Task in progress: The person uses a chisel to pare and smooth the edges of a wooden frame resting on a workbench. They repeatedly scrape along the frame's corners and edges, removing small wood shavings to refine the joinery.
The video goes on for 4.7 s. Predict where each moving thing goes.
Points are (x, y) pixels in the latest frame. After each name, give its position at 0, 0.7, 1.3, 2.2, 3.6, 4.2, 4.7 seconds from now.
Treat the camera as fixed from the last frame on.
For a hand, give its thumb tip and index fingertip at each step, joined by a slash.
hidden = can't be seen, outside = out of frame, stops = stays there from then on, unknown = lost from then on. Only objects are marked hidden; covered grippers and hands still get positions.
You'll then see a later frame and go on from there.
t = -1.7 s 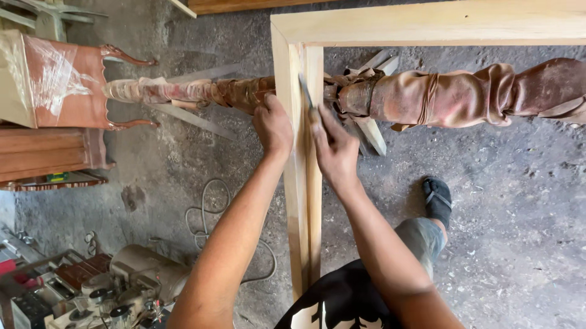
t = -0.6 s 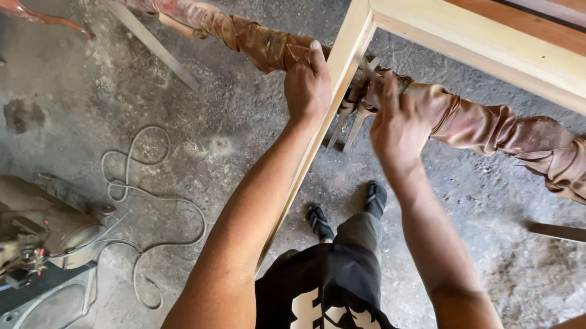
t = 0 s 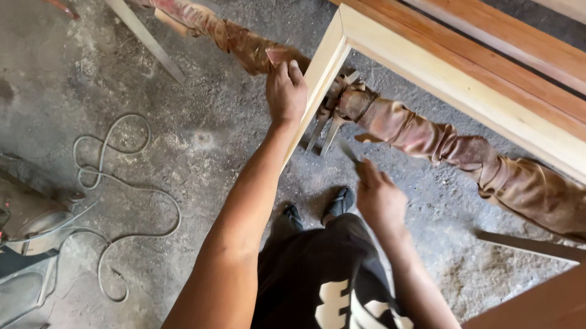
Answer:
wooden-handled chisel: (357, 163) (479, 275) (428, 189) (374, 103) (374, 108) (380, 113) (375, 103)
small reddish piece of sandpaper: (277, 58) (272, 85) (267, 113) (286, 95) (290, 102) (287, 99) (286, 99)
left hand: (294, 64)/(294, 70) (387, 117)/(371, 71) (293, 125)/(284, 111) (314, 92)/(305, 101) (312, 91)/(291, 87) (312, 94)/(304, 101) (312, 95)/(304, 101)
right hand: (362, 179)/(365, 159) (464, 293)/(485, 278) (422, 216)/(448, 189) (381, 118)/(381, 105) (376, 107)/(374, 95) (387, 124)/(383, 110) (384, 114)/(384, 98)

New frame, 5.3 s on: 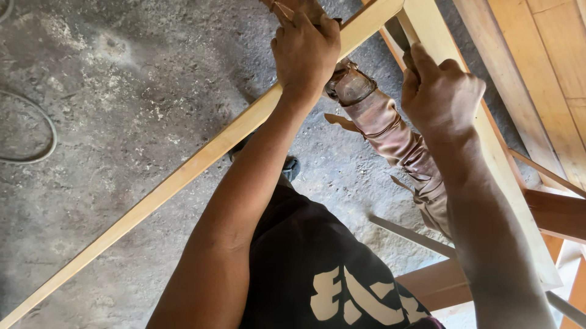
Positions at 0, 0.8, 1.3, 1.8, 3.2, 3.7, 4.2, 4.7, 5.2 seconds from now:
wooden-handled chisel: (407, 52) (397, 61) (427, 190) (448, 281) (495, 245) (496, 247) (500, 244) (503, 247) (505, 249)
small reddish piece of sandpaper: (284, 11) (277, 14) outside hidden hidden hidden hidden hidden hidden
left hand: (324, 22)/(305, 29) (316, 17)/(301, 28) outside (474, 208)/(504, 200) unknown
right hand: (417, 67)/(415, 56) (395, 82)/(412, 59) (361, 118)/(371, 88) (440, 283)/(447, 281) (480, 248)/(492, 252) (486, 249)/(488, 254) (489, 247)/(491, 252) (491, 249)/(496, 255) (494, 253)/(500, 256)

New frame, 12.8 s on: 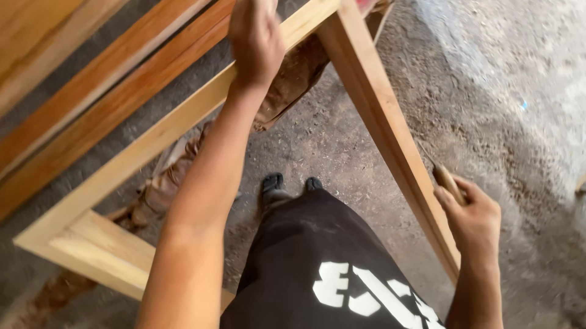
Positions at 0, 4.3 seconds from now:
wooden-handled chisel: (438, 168) (368, 51)
right hand: (440, 189)/(451, 175) (364, 64)/(380, 44)

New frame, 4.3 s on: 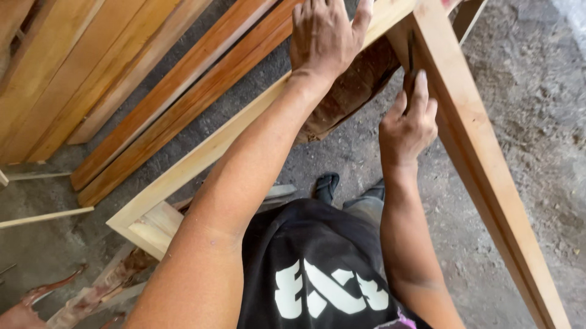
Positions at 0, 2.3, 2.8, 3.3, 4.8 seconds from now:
wooden-handled chisel: (410, 71) (410, 61) (410, 45) (412, 60) (472, 202)
left hand: outside (363, 2)/(347, 11) outside unknown
right hand: (405, 86)/(426, 63) (399, 87)/(424, 61) (400, 90)/(424, 63) (405, 87)/(428, 58) (454, 219)/(454, 213)

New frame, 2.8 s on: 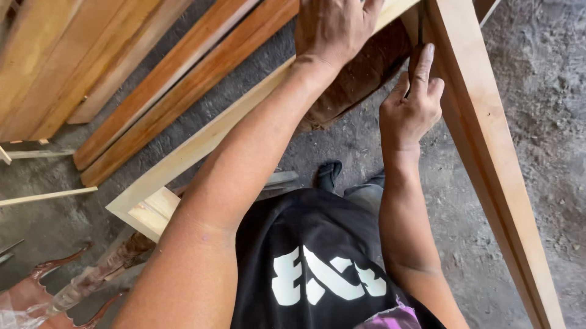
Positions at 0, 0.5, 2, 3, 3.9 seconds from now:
wooden-handled chisel: (419, 46) (422, 61) (477, 207) (401, 75) (403, 69)
small reddish piece of sandpaper: hidden hidden (370, 34) (235, 7) (243, 6)
right hand: (408, 91)/(433, 64) (413, 88)/(437, 60) (457, 224)/(458, 218) (396, 102)/(413, 77) (408, 99)/(425, 76)

